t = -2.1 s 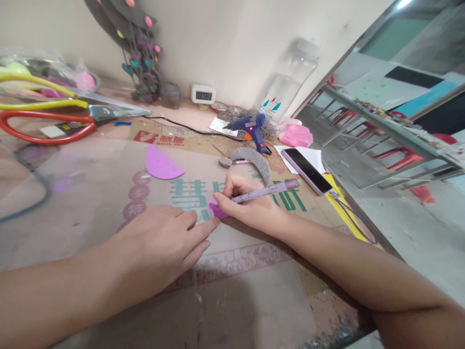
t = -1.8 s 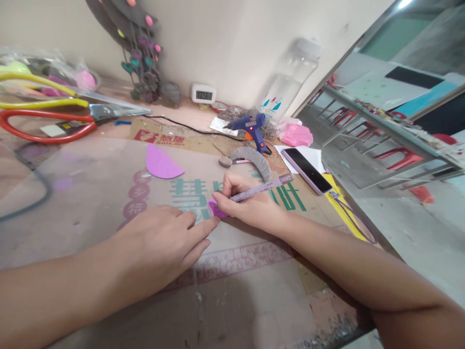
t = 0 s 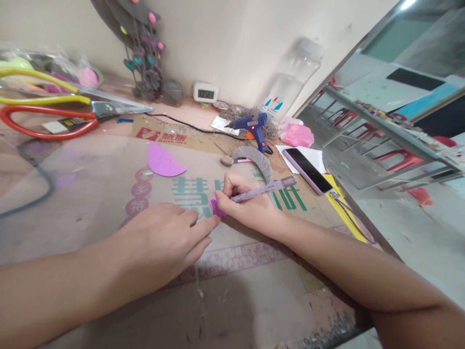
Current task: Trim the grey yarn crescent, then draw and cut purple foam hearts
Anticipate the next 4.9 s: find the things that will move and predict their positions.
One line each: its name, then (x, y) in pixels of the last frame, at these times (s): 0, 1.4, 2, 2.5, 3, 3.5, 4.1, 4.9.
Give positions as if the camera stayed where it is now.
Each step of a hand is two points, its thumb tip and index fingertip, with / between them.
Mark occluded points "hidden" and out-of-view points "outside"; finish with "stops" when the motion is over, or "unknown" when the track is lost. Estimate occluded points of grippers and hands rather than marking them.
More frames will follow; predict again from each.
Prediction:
lilac pen: (260, 191) (261, 193) (258, 191) (265, 187) (278, 188) (249, 188) (281, 229) (286, 176)
small grey yarn piece: (227, 161) (227, 161) (227, 161) (227, 161) (227, 161) (227, 166) (232, 208) (231, 210)
left hand: (202, 237)/(210, 223) (204, 235)/(210, 224) (205, 235)/(209, 227) (202, 236)/(211, 224) (205, 231)/(211, 225) (207, 230)/(212, 218) (205, 224)/(209, 215) (204, 221)/(207, 212)
right hand: (214, 194)/(230, 200) (215, 198)/(233, 204) (214, 201)/(232, 204) (220, 194)/(236, 199) (228, 174)/(230, 178) (226, 168)/(223, 164) (231, 214)/(223, 207) (234, 183)/(225, 188)

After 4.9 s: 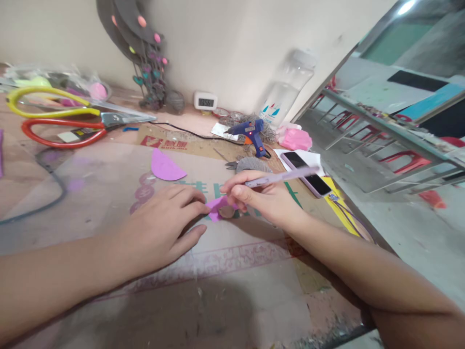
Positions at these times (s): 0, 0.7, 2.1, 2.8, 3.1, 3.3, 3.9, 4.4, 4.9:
lilac pen: (278, 178) (258, 203) (243, 186) stops
left hand: (202, 222)/(206, 214) (209, 214)/(203, 217) stops
right hand: (229, 185)/(222, 190) (212, 208)/(219, 209) (272, 141)/(276, 173) (270, 142)/(277, 173) (270, 140)/(275, 172) (269, 142)/(273, 174) (267, 149)/(276, 173) (264, 155)/(276, 174) (266, 149)/(274, 175)

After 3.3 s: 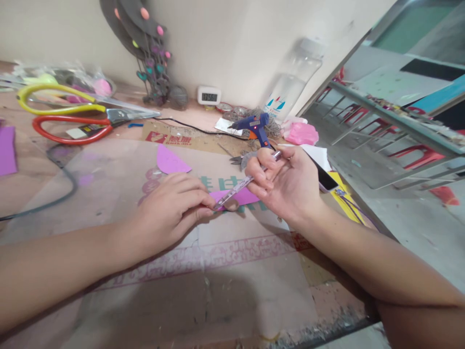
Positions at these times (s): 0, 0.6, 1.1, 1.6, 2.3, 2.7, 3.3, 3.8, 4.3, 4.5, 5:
lilac pen: (248, 181) (248, 183) (247, 183) (247, 183) (247, 183) (246, 182) (248, 193) (241, 196) (237, 199) stops
small grey yarn piece: (231, 205) (231, 205) (231, 205) (231, 205) (231, 205) (231, 205) (228, 204) (226, 208) (218, 206) (211, 204) (217, 204)
left hand: (212, 207)/(210, 213) (212, 206)/(210, 213) (212, 207)/(210, 213) (214, 207)/(210, 211) (214, 206)/(210, 211) (215, 210)/(211, 211) (208, 206)/(215, 199) (209, 209)/(214, 203) (206, 210)/(207, 206) stops
right hand: (276, 134)/(280, 167) (273, 142)/(283, 167) (270, 148)/(283, 168) (273, 143)/(280, 169) (275, 141)/(280, 169) (281, 130)/(273, 170) (227, 202)/(228, 194) (225, 212)/(225, 207) (222, 211)/(224, 210) (217, 205)/(220, 205) (219, 207)/(223, 208)

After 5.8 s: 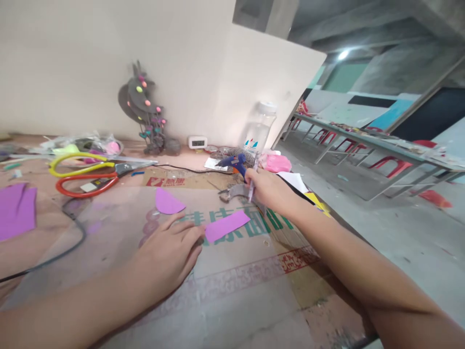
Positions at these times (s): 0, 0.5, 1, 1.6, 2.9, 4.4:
lilac pen: (252, 182) (231, 168) (175, 173) (247, 218) (241, 215) (242, 209)
grey yarn-wrapped crescent: (243, 191) (220, 174) (133, 178) (139, 182) stops
right hand: (252, 186)/(244, 185) (228, 171)/(224, 170) (146, 175)/(163, 179) (206, 220)/(212, 224) (202, 231)/(219, 229) (205, 218)/(219, 220)

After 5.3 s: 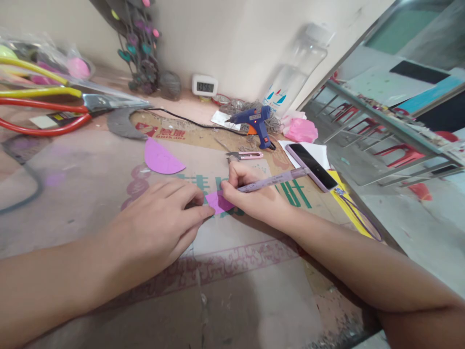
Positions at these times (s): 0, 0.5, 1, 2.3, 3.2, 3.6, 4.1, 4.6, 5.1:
lilac pen: (267, 181) (267, 178) (271, 182) (271, 181) (296, 156) (282, 170) (305, 176) (269, 179) (271, 177)
left hand: (197, 216)/(210, 215) (195, 216)/(208, 216) (197, 217)/(210, 217) (199, 218)/(209, 217) (198, 217)/(206, 217) (200, 240)/(212, 226) (202, 235)/(210, 218) stops
right hand: (221, 184)/(236, 190) (219, 185)/(237, 190) (219, 186)/(238, 193) (223, 191)/(240, 195) (244, 151)/(260, 164) (229, 168)/(244, 177) (237, 165)/(254, 168) (225, 185)/(240, 189) (225, 182)/(241, 188)

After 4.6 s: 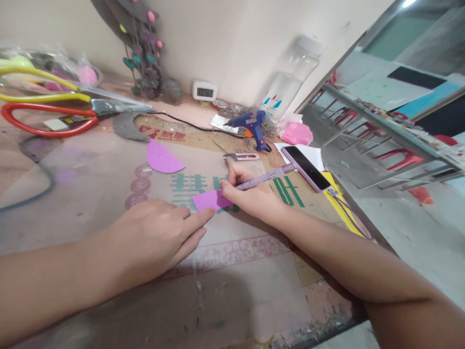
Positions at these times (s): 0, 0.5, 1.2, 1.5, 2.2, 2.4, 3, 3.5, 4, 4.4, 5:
lilac pen: (262, 178) (263, 177) (258, 180) (259, 174) (266, 176) (259, 177) (256, 179) (258, 177) (261, 175) (265, 139) (276, 163)
right hand: (221, 184)/(235, 188) (222, 181)/(236, 187) (216, 186)/(232, 189) (222, 187)/(236, 189) (220, 180)/(235, 185) (218, 182)/(233, 187) (213, 182)/(229, 187) (222, 181)/(234, 185) (222, 181)/(236, 184) (233, 155)/(248, 162) (307, 101)/(299, 152)

